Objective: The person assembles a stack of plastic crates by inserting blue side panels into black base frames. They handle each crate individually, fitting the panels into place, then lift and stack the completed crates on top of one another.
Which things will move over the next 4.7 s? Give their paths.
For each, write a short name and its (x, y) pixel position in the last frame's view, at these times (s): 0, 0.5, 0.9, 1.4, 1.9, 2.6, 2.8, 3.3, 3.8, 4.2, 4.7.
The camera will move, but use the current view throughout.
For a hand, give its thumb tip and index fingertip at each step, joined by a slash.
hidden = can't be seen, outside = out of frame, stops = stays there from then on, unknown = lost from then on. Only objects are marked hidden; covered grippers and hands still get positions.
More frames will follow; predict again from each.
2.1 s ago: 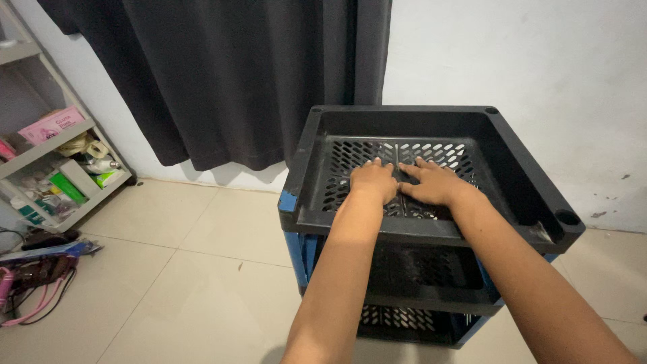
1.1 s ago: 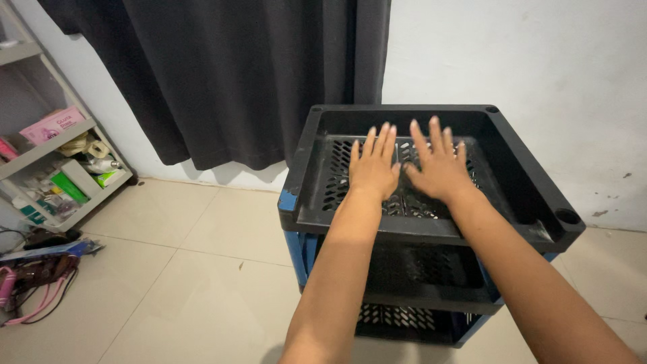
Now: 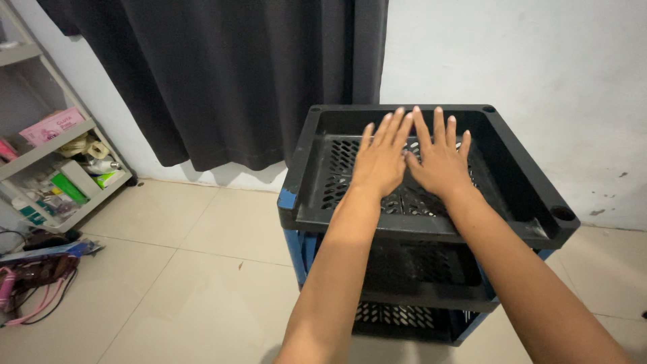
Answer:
left hand: (404, 155)/(408, 113) (375, 198)/(376, 153) (295, 235)/(248, 193) (312, 245)/(289, 218) (315, 244)/(294, 223) (315, 257)/(293, 240) stops
right hand: (407, 154)/(419, 110) (391, 138)/(389, 135) (312, 202)/(289, 220) (322, 242)/(327, 253) (323, 234)/(320, 233) (330, 238)/(327, 238) (321, 236)/(314, 238) (321, 229)/(320, 231) (331, 251)/(328, 259) (321, 249)/(328, 256) (331, 235)/(331, 236)

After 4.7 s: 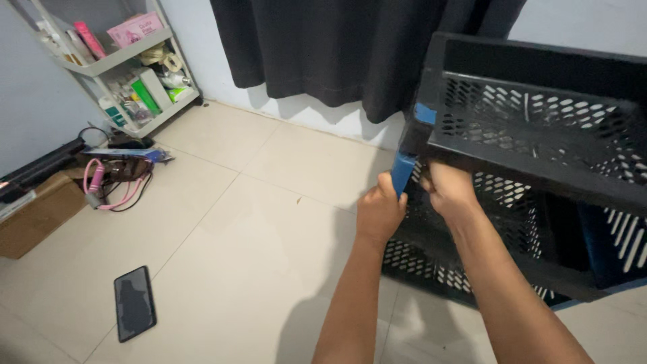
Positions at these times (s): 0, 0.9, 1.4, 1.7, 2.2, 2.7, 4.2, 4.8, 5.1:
black perforated tray with blue corner patch: (528, 123) (528, 123) (528, 123) (528, 123) (528, 123) (528, 123) (561, 113) (632, 127) (557, 90)
blue slotted side panel: (402, 173) (402, 173) (402, 173) (402, 173) (402, 173) (402, 173) (402, 173) (442, 142) hidden
black and blue stacked crate rack: (500, 243) (500, 243) (500, 243) (500, 243) (500, 243) (500, 243) (514, 232) (528, 240) (527, 258)
left hand: (404, 195)/(387, 176) (577, 269)/(549, 220) outside (613, 240)/(604, 230) (547, 218)/(543, 224) (587, 206)/(577, 207) outside (643, 213)/outside (491, 122)/(496, 147)
right hand: (420, 178)/(421, 179) (589, 199)/(592, 203) outside outside outside (632, 233)/outside outside (586, 291)/outside (598, 231)/(595, 214)

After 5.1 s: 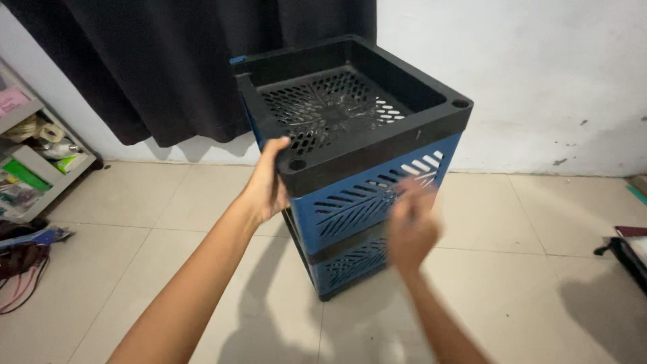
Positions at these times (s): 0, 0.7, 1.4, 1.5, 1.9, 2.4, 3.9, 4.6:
black perforated tray with blue corner patch: (339, 103) (357, 109) (350, 112) (345, 113) (336, 118) (336, 118) (330, 108) (309, 127)
blue slotted side panel: hidden hidden (445, 154) (440, 163) (430, 178) (430, 178) (422, 177) (394, 211)
black and blue stacked crate rack: (349, 243) (350, 241) (361, 217) (353, 220) (342, 225) (342, 225) (334, 223) (308, 234)
left hand: (288, 140)/(316, 156) (270, 146)/(288, 150) (264, 123)/(248, 117) (260, 129)/(243, 121) (276, 176)/(224, 133) (282, 214)/(245, 182) (261, 200)/(242, 188) (350, 221)/(331, 195)
right hand: (407, 204)/(402, 191) (469, 196)/(455, 196) (293, 212)/(292, 224) (275, 213)/(277, 226) (279, 212)/(275, 213) (293, 197)/(300, 201) (439, 172)/(464, 168) (383, 212)/(406, 174)

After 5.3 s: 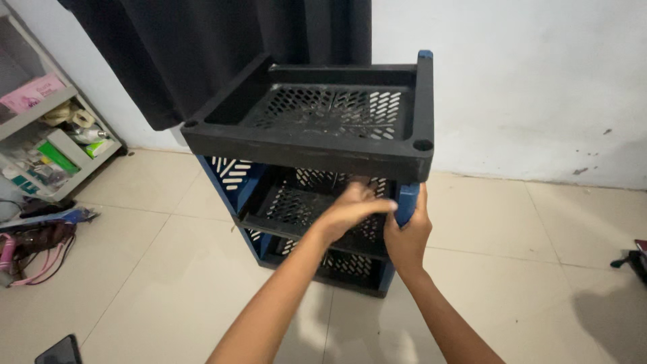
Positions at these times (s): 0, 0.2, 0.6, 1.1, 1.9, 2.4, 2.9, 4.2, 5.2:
black perforated tray with blue corner patch: (329, 116) (326, 114) (318, 118) (297, 126) (285, 122) (288, 116) (291, 114) (346, 55) (602, 187)
left hand: (385, 194)/(376, 167) (298, 134)/(324, 129) (302, 175)/(296, 155) (199, 179)/(169, 142) (255, 143)/(270, 117) (262, 147)/(278, 120) (272, 138)/(286, 113) (274, 121)/(299, 85) (504, 207)/(473, 151)
right hand: (395, 212)/(418, 173) (395, 214)/(420, 173) (360, 208)/(420, 172) (244, 227)/(264, 230) (237, 169)/(248, 177) (253, 142)/(264, 150) (254, 141)/(266, 148) (457, 82)/(450, 95) outside/(641, 268)

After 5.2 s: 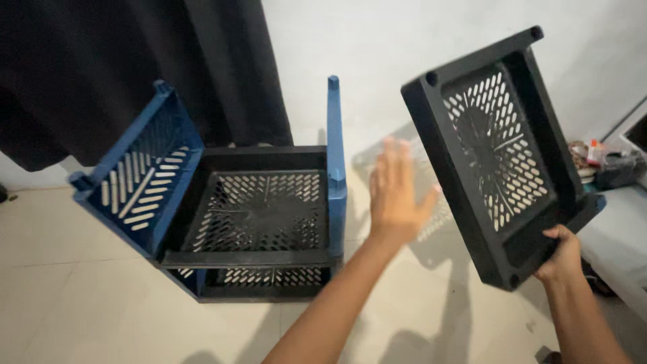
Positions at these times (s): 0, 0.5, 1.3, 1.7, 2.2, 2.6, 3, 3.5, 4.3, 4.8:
black perforated tray with blue corner patch: (492, 157) (444, 211) (388, 253) stops
blue slotted side panel: (336, 167) (336, 167) (336, 167) (336, 167) (336, 167) (299, 192) (221, 224) (199, 251) (131, 344) (159, 300)
black and blue stacked crate rack: (253, 217) (253, 217) (253, 217) (253, 217) (253, 217) (215, 228) (164, 230) (172, 235) (249, 270) (250, 272)
left hand: (434, 193)/(399, 148) (336, 182)/(313, 174) (326, 258)/(314, 252) (327, 259)/(310, 249) (324, 252)/(293, 246) (298, 263)/(290, 260) (229, 313)/(232, 318) (206, 314)/(194, 308) (212, 304)/(198, 269) (217, 301)/(191, 266)
right hand: (546, 230)/(527, 212) (519, 250)/(506, 243) (440, 242)/(445, 236) (434, 243)/(443, 233) (426, 242)/(440, 222) (364, 220)/(370, 197) (286, 176)/(292, 142) (292, 174)/(293, 161) (241, 223)/(239, 176) (137, 261)/(178, 237)

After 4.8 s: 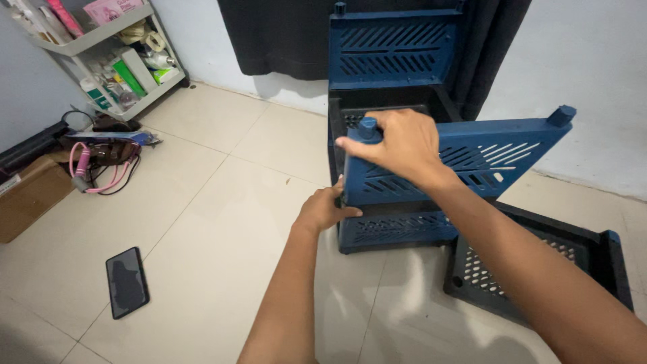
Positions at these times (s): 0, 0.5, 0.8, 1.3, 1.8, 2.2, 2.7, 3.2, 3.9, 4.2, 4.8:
blue slotted side panel: (455, 162) (461, 155) (449, 163) (442, 159) (382, 165) (419, 139) (400, 140) (396, 140) (400, 130) (381, 146) (440, 144)
black and blue stacked crate rack: (394, 207) (394, 207) (407, 214) (405, 212) (378, 211) (381, 195) stops
left hand: (360, 218)/(345, 179) (363, 217)/(351, 195) (364, 212)/(359, 193) (349, 200)/(345, 188) (318, 188)/(287, 189) (403, 214)/(376, 188) (355, 139)/(359, 144) (332, 129)/(355, 125) (283, 126)/(318, 128) (295, 159)/(296, 141) (353, 145)/(351, 133)
right hand: (344, 145)/(375, 141) (355, 129)/(383, 120) (504, 106)/(540, 64) (496, 195)/(501, 175) (452, 211)/(451, 196) (442, 200)/(442, 185) (446, 207)/(453, 198) (510, 146)/(518, 127) (489, 141)/(485, 126) (461, 153)/(456, 141) (530, 152)/(516, 158)

